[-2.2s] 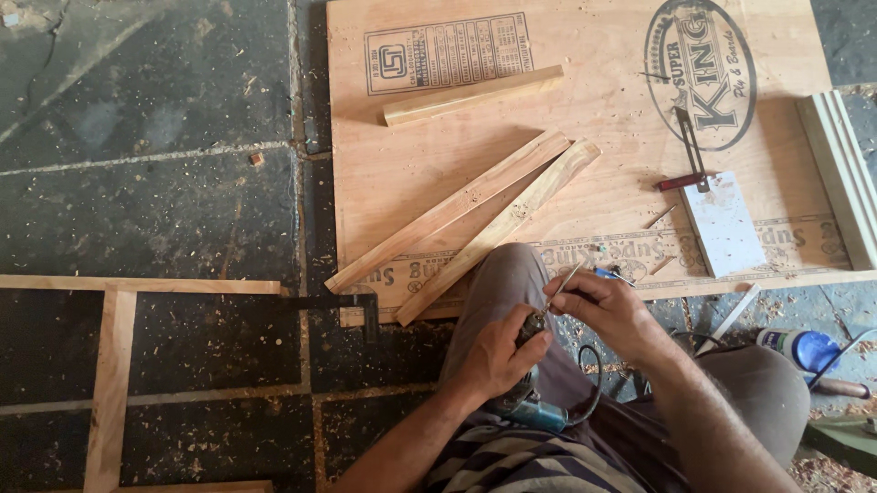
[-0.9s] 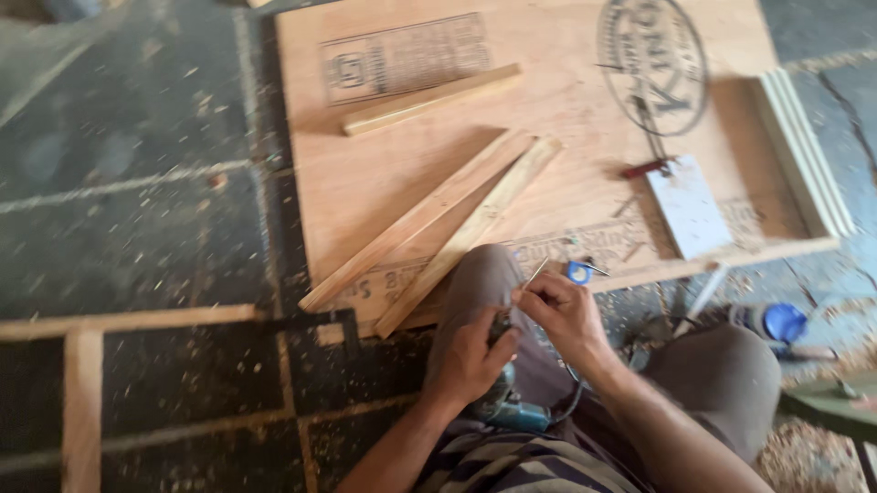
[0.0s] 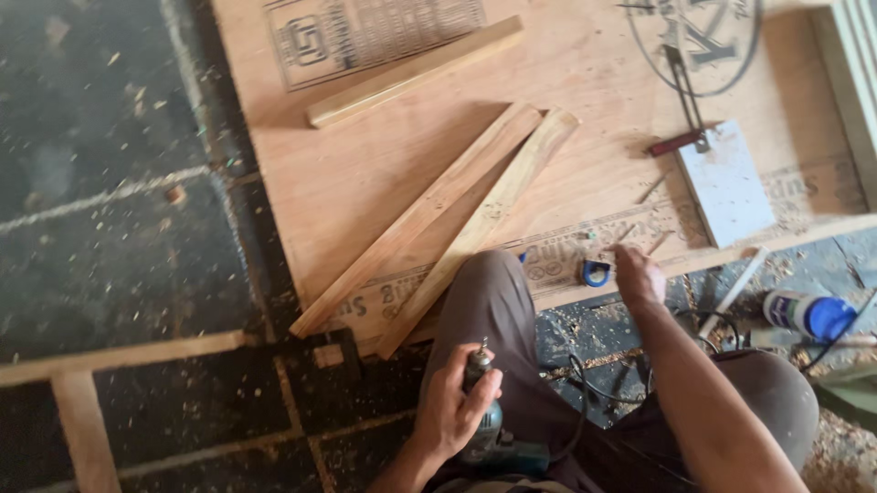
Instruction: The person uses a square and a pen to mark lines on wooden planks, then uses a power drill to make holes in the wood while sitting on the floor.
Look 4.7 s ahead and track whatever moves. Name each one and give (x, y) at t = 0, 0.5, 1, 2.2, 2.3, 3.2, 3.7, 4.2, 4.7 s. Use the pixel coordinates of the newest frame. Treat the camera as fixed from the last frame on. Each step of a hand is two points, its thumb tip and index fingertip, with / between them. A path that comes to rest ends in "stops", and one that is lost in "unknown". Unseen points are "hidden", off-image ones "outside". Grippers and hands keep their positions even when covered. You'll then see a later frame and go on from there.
teal power drill: (482, 425) (502, 479) outside outside outside outside outside stops
small black chuck key: (549, 393) (525, 401) (511, 445) (544, 490) (545, 480) (532, 445) (526, 450) hidden hidden
left hand: (494, 372)/(488, 358) (490, 417)/(510, 386) (504, 452)/(502, 413) (537, 481)/(528, 459) (536, 467)/(528, 447) (490, 442)/(508, 411) (513, 452)/(516, 426) (519, 450)/(513, 441) (514, 452)/(520, 434)
right hand: (620, 256)/(611, 250) (544, 420)/(540, 396) (528, 461)/(524, 450) outside/(549, 492) (539, 488)/(551, 488) (537, 471)/(541, 446) (542, 469)/(530, 446) (527, 469)/(532, 464) (525, 478)/(528, 463)

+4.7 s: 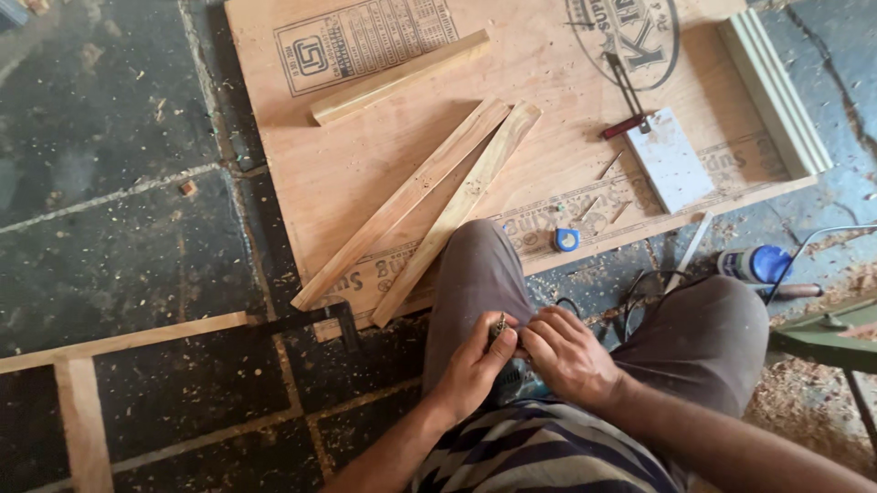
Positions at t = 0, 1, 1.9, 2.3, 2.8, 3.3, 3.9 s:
teal power drill: (513, 377) (513, 381) (502, 356) (520, 317) (821, 270) (774, 266) (729, 262)
small black chuck key: hidden (526, 358) (583, 267) stops
left hand: (509, 332)/(513, 327) (518, 332)/(516, 337) (490, 302)/(489, 302) (500, 260)/(518, 268) (429, 284)/(433, 258) (425, 278)/(422, 253) (395, 290)/(388, 271)
right hand: (519, 356)/(521, 338) (524, 356)/(525, 343) (533, 339)/(527, 309) (529, 367)/(537, 283) (768, 296)/(784, 281) (852, 299)/(874, 300) (708, 294)/(762, 253)

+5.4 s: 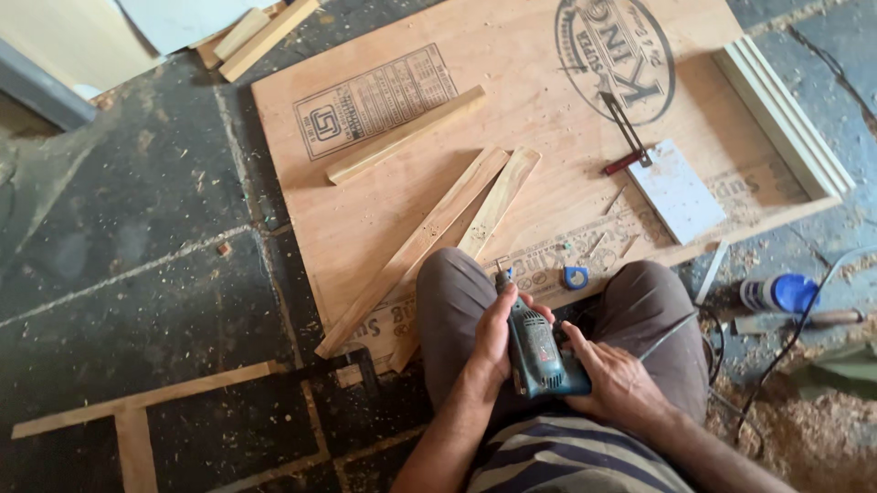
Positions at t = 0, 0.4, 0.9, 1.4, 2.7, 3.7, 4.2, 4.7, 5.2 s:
teal power drill: (537, 353) (483, 371) (497, 375) (503, 370) (539, 266) stops
pale wooden plank with drilled holes: (476, 240) (476, 240) (476, 240) (476, 240) (480, 236) (459, 212) (494, 290) (500, 305) (492, 308)
long thin metal screw: (595, 245) (595, 245) (595, 245) (595, 245) (614, 224) (686, 266) (624, 266) (542, 267) (539, 276)
left hand: (511, 286)/(527, 297) (467, 311)/(480, 319) (489, 323)/(486, 337) (493, 314)/(492, 330) (471, 240)/(467, 247) (470, 211)/(454, 194) (521, 302)/(493, 258) (523, 331)/(504, 278) (517, 330)/(499, 279)
right hand: (562, 404)/(563, 322) (537, 414)/(512, 353) (540, 408)/(514, 350) (546, 405)/(520, 339) (593, 278)/(587, 243) (669, 286)/(680, 264) (645, 268)/(657, 242) (550, 274)/(554, 250) (538, 285)/(534, 269)

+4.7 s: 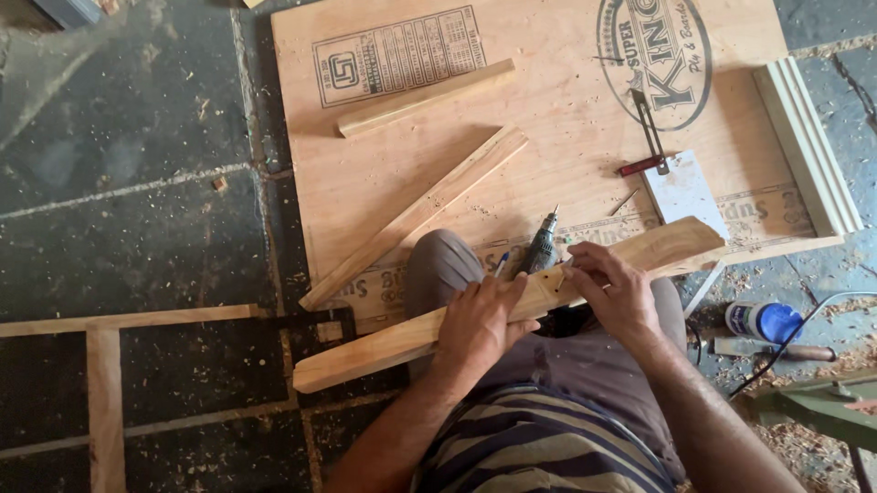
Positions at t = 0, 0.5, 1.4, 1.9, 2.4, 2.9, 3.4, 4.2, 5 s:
pale wooden plank with drilled holes: (514, 301) (505, 304) (537, 273) (535, 272) (529, 268) (533, 278) (529, 282) (532, 305) (523, 289)
long thin metal screw: (567, 266) (561, 275) (550, 291) (548, 286) (538, 282) (542, 286) (543, 287) hidden hidden
left hand: (536, 330)/(521, 274) (530, 328)/(515, 274) (529, 324)/(513, 268) (529, 320)/(517, 268) (524, 320)/(509, 267) (527, 325)/(515, 273) (529, 324)/(513, 271) (536, 341)/(517, 284) (529, 307)/(531, 259)
right hand: (569, 273)/(575, 249) (556, 284)/(552, 266) (573, 292)/(554, 293) (567, 287)/(551, 292) (554, 286)/(542, 291) (548, 286)/(542, 297) (556, 291)/(549, 304) (546, 295)/(549, 281) (689, 260)/(679, 258)

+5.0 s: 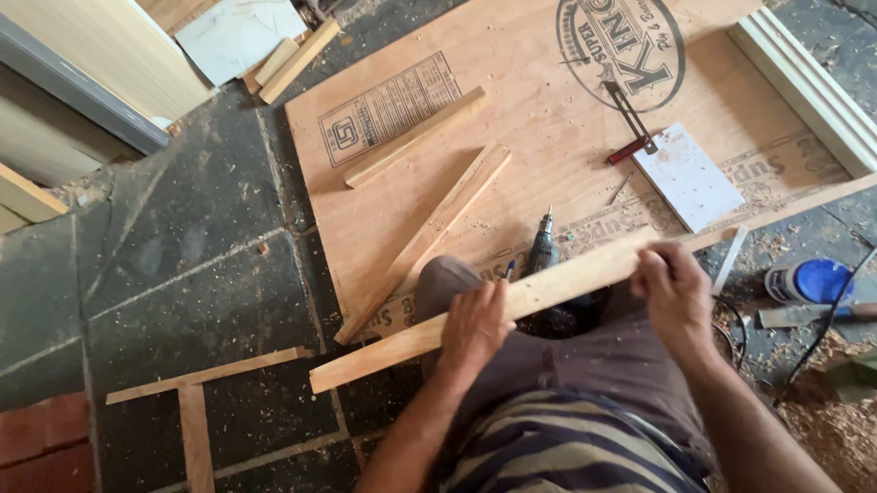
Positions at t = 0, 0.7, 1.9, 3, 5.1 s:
pale wooden plank with drilled holes: (493, 310) (469, 246) (484, 240) (475, 243) (511, 245)
wooden-handled chisel: (826, 314) (826, 314) (826, 314) hidden (727, 234)
left hand: (509, 325)/(500, 279) (482, 253)/(469, 232) (498, 253)/(466, 225) (499, 252)/(463, 228) (488, 243)/(479, 247)
right hand: (650, 258)/(642, 258) (675, 292)/(670, 279) (540, 249)/(573, 230) (539, 244)/(562, 223) (705, 233)/(712, 224)

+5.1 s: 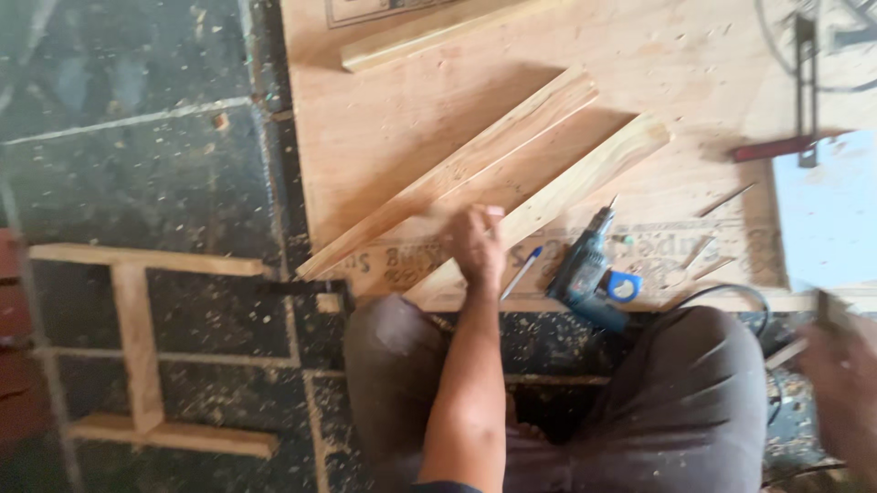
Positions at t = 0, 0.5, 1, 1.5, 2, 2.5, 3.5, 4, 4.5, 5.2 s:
wooden-handled chisel: (843, 342) (560, 278) (581, 270) (610, 289) (599, 232) (593, 227) (607, 313) (613, 306) (608, 252) (637, 318)
left hand: (496, 212)/(481, 210) (461, 194)/(459, 210) (453, 187)/(469, 202) (381, 126)/(413, 138) (395, 124)/(427, 138) (408, 127)/(434, 142) (419, 128)/(445, 144) (422, 129)/(446, 145) (432, 133)/(455, 149) (421, 127)/(447, 142)
right hand: (812, 329)/(823, 310) (524, 226)/(533, 241) (535, 215)/(541, 221) (571, 234)/(566, 220) (582, 234)/(582, 218) (569, 221)/(576, 215) (560, 236)/(564, 254) (561, 251)/(573, 255) (583, 242)/(592, 245) (586, 236)/(587, 251)

